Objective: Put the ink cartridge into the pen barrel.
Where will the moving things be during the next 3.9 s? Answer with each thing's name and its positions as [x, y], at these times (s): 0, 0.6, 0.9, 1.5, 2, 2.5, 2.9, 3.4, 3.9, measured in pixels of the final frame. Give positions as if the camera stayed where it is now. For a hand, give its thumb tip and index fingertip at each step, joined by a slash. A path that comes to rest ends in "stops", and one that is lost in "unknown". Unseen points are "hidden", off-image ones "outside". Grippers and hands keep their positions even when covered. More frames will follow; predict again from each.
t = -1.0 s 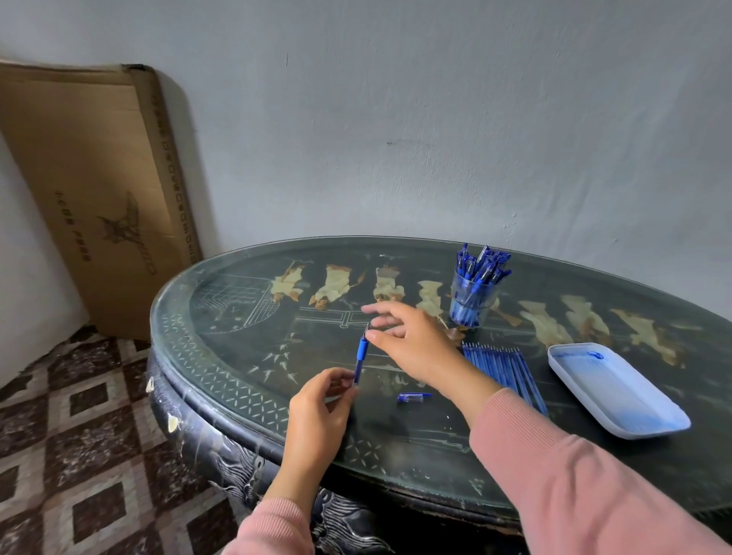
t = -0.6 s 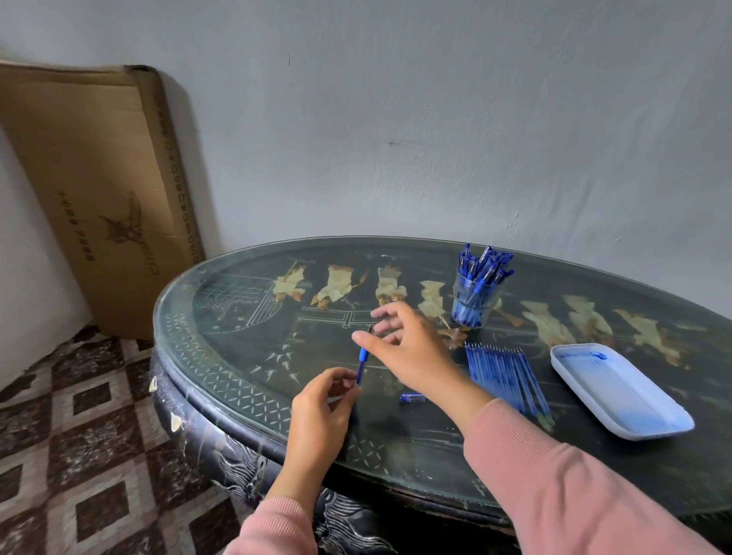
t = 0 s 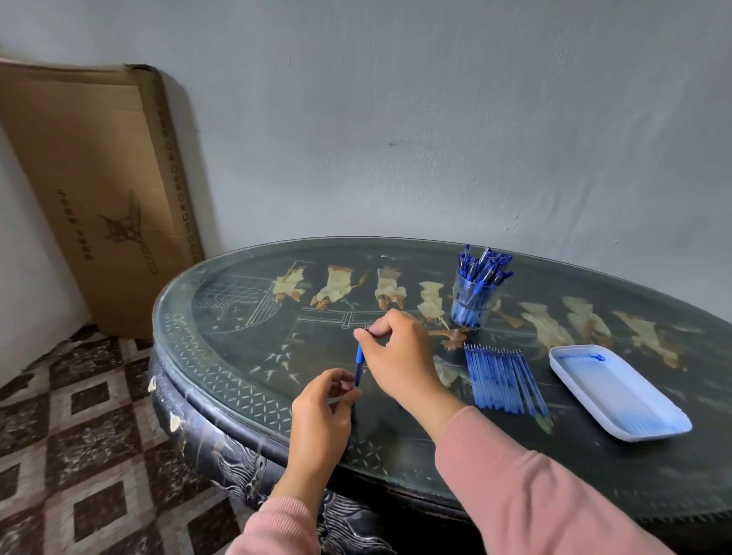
blue ballpoint pen: [359, 362] [358, 355] [363, 356] [364, 357] [363, 356] [364, 357] [384, 348] [523, 239] [487, 263]
blue pen cap: [412, 398] [412, 398] [413, 372] [373, 313] [371, 325] [372, 328] [396, 319] [553, 210] [501, 238]
left hand: [355, 398]/[355, 387] [357, 398]/[356, 387] [359, 399]/[358, 388] [358, 399]/[358, 388] [358, 398]/[359, 387] [356, 402]/[358, 390] [373, 391]/[373, 380] [401, 360]/[395, 348] [399, 370]/[395, 361]
right hand: [361, 331]/[372, 341] [407, 382]/[399, 370] [413, 381]/[412, 372] [366, 325]/[373, 311] [366, 337]/[365, 332] [368, 340]/[366, 338] [390, 330]/[384, 323] [540, 222]/[554, 202] [494, 246]/[500, 233]

